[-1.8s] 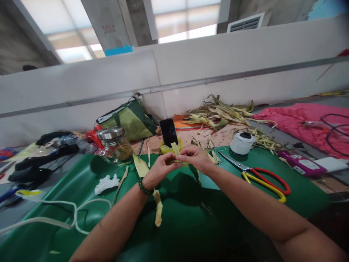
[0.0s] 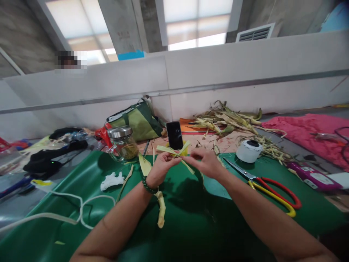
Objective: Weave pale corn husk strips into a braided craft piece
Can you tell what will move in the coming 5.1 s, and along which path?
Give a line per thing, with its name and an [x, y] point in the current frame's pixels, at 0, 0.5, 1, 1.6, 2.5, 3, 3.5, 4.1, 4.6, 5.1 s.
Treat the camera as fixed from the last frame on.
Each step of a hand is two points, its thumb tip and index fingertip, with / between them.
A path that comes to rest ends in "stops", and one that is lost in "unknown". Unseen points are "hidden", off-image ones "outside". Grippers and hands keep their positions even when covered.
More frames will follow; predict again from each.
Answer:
pale woven corn husk strips: [179, 155] [174, 153] [182, 160] [181, 159] [183, 159] [184, 161] [185, 162] [184, 165] [187, 162] [187, 163]
left hand: [184, 159]/[181, 154] [178, 152]/[177, 152] [187, 163]/[185, 167] [185, 162]/[180, 157] [186, 163]/[187, 161] [188, 166]/[186, 166] [186, 166]/[188, 162] [189, 168]/[187, 170] stops
right hand: [186, 157]/[193, 163] [179, 164]/[187, 173] [184, 157]/[189, 159] [186, 162]/[187, 165] [184, 158]/[185, 157] [185, 158]/[191, 167] [184, 158]/[186, 161] [183, 166]/[185, 159] [188, 154]/[193, 160] [189, 156]/[194, 163]

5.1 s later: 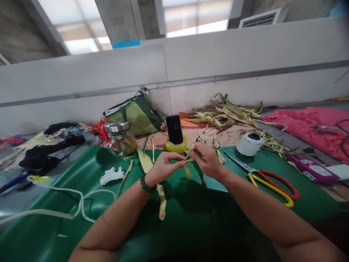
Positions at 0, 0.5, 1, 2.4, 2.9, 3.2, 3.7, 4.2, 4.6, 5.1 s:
pale woven corn husk strips: [188, 157] [181, 152] [179, 151] [187, 159] [187, 162] [184, 154] [183, 154] [179, 154] stops
left hand: [188, 163]/[188, 161] [184, 155]/[183, 150] [185, 152]/[182, 151] [189, 158]/[188, 155] [190, 165]/[188, 162] [188, 160]/[189, 155] [187, 159]/[184, 154] [185, 156]/[180, 157] [183, 153]/[178, 155] [184, 155]/[181, 156]
right hand: [189, 150]/[194, 157] [198, 144]/[199, 148] [179, 162]/[183, 167] [191, 158]/[188, 160] [187, 155]/[183, 158] [197, 142]/[195, 143] [189, 155]/[189, 157] [187, 158]/[186, 159] [188, 159]/[187, 163] [186, 160]/[191, 162]

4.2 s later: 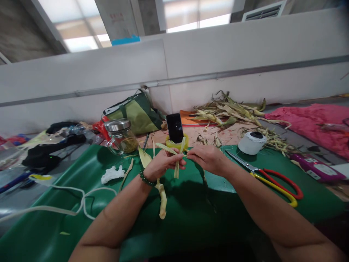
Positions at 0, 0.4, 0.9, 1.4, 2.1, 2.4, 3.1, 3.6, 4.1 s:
pale woven corn husk strips: [179, 153] [177, 152] [178, 153] [177, 152] [183, 157] [180, 150] [180, 168] [175, 163] [180, 152]
left hand: [186, 155]/[181, 155] [184, 152]/[179, 153] [185, 154]/[182, 155] [184, 151]/[182, 154] [191, 159]/[188, 159] [182, 153]/[182, 154] [183, 165]/[181, 165] [177, 165]/[175, 162] [184, 154]/[184, 154]
right hand: [188, 156]/[187, 158] [189, 158]/[188, 162] [187, 159]/[192, 161] [186, 160]/[190, 159] [186, 152]/[188, 157] [191, 143]/[185, 145] [186, 158]/[187, 162] [189, 158]/[188, 160] [194, 143]/[191, 138]

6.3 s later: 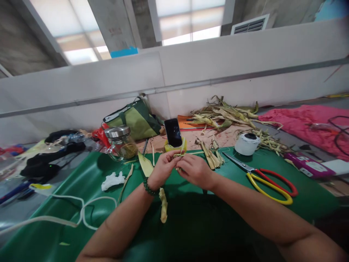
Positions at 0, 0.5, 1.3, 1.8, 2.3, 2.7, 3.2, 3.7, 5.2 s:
left hand: [185, 157]/[186, 152] [185, 160]/[188, 156] [186, 160]/[184, 158] [186, 159]/[185, 160] [185, 156]/[185, 158] [188, 163]/[183, 165] [180, 167]/[181, 166] [182, 167]/[183, 152] [179, 154]/[177, 160]
right hand: [177, 166]/[177, 168] [183, 154]/[187, 159] [182, 159]/[181, 158] [184, 157]/[180, 158] [186, 152]/[181, 149] [180, 161]/[181, 163] [182, 162]/[181, 166] [181, 163]/[182, 161] [184, 161]/[187, 161]

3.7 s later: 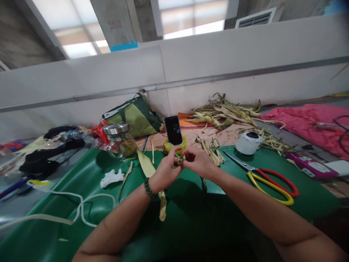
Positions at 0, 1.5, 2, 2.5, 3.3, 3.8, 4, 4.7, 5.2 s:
pale woven corn husk strips: [181, 159] [185, 158] [188, 159] [185, 158] [183, 153] [182, 151] [184, 153] stops
left hand: [182, 166]/[183, 150] [179, 152]/[177, 158] [182, 152]/[177, 158] [189, 158]/[189, 159] [184, 155]/[184, 157] [181, 150]/[183, 154] [184, 153]/[187, 152] [189, 163]/[186, 163] [188, 165]/[183, 170]
right hand: [181, 161]/[182, 159] [184, 159]/[187, 160] [186, 161]/[190, 160] [185, 155]/[188, 158] [184, 156]/[186, 155] [184, 154]/[188, 153] [181, 161]/[182, 155] [183, 159]/[187, 158] [183, 164]/[185, 160]

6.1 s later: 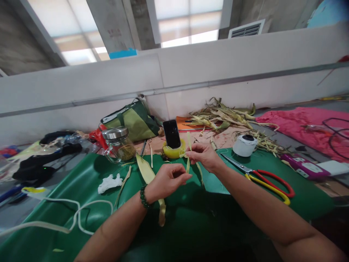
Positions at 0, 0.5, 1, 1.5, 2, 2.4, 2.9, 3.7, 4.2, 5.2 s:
pale woven corn husk strips: [188, 155] [185, 159] [180, 159] [182, 160] [180, 162] [175, 157] [173, 156] [180, 155] [183, 160] [182, 161]
left hand: [191, 172]/[183, 178] [180, 160]/[176, 170] [182, 162]/[182, 163] [181, 165]/[182, 162] [184, 166]/[184, 166] [180, 162]/[179, 155] [176, 157]/[175, 154] [179, 154]/[178, 154] [186, 166]/[186, 170] [184, 164]/[186, 170]
right hand: [184, 154]/[185, 153] [183, 162]/[185, 159] [181, 162]/[179, 162] [185, 157]/[188, 157] [181, 160]/[185, 162] [178, 164]/[184, 170] [182, 167]/[191, 176] [181, 159]/[181, 164] [182, 158]/[188, 165] [186, 158]/[188, 161]

